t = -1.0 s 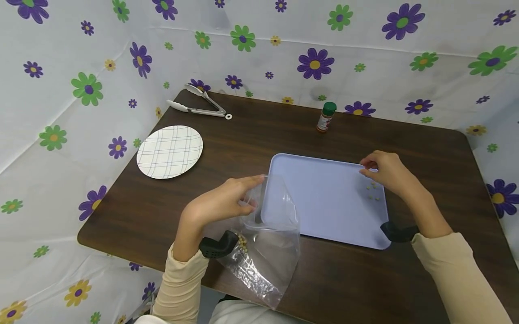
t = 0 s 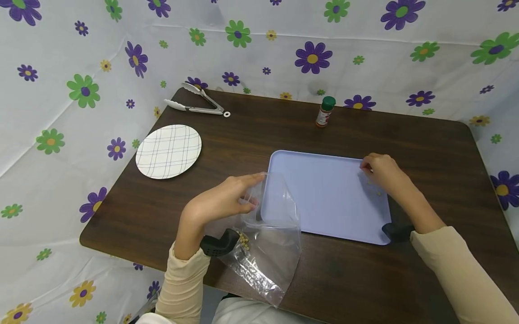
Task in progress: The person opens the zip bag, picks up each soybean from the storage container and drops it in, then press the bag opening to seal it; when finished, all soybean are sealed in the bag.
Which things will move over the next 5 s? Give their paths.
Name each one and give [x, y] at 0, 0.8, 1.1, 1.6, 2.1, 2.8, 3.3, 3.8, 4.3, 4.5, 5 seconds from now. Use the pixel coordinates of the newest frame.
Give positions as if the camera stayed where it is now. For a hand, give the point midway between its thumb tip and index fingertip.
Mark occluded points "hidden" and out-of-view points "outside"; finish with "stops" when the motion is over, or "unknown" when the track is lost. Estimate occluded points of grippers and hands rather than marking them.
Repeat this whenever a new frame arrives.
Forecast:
soybean: [369, 183] [369, 183] [369, 183] [369, 183] [369, 183] [369, 183] [369, 183] hidden hidden hidden [288, 179]
right hand: [365, 169] [264, 215] [331, 171] [377, 182] [373, 183] [260, 204] [285, 177] [372, 178] [374, 187] [364, 178] [289, 182]

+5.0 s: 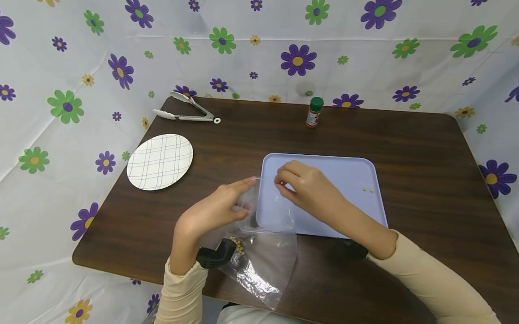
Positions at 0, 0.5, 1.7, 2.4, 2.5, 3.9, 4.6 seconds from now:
right hand: [279, 186] [255, 210] [373, 177] [367, 192] [367, 192] [249, 216] [345, 177]

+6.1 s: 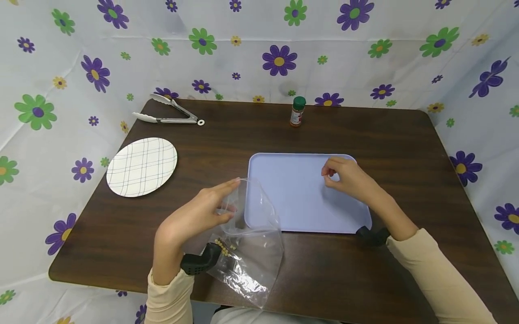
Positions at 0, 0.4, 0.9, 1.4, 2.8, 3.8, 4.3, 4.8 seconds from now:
clear plastic zip bag: [246, 245] [248, 247] [250, 253] [249, 252] [283, 207] [278, 216] stops
left hand: [233, 200] [237, 200] [239, 203] [238, 202] [238, 195] [299, 190] [299, 195] [304, 195]
right hand: [326, 178] [273, 196] [249, 222] [255, 230] [324, 178] [308, 191] [312, 206] [319, 197]

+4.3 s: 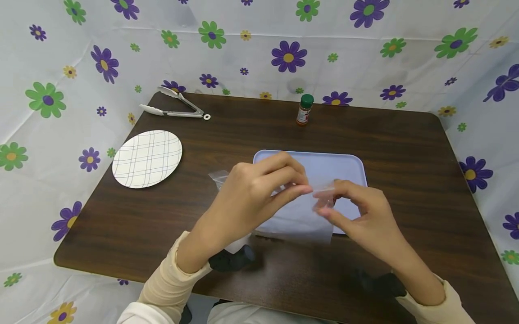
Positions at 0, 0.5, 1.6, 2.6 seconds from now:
clear plastic zip bag: [282, 216] [282, 215] [283, 225] [288, 227]
left hand: [305, 193] [311, 194] [314, 196] [314, 202]
right hand: [318, 206] [326, 197] stops

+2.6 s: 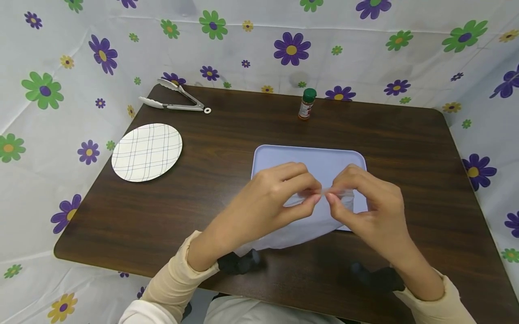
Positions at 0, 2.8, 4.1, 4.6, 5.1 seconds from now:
clear plastic zip bag: [290, 225] [307, 227] [306, 225] [313, 227] [315, 228]
right hand: [330, 196] [333, 217] [333, 212] unknown

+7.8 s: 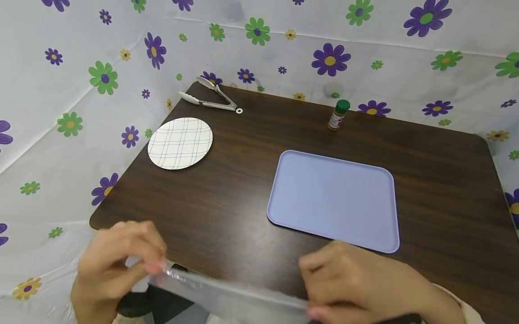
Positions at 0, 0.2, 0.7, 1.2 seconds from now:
clear plastic zip bag: [231, 303] [225, 237] [236, 185] [240, 178]
right hand: [320, 306] [283, 223] [273, 149] [278, 146]

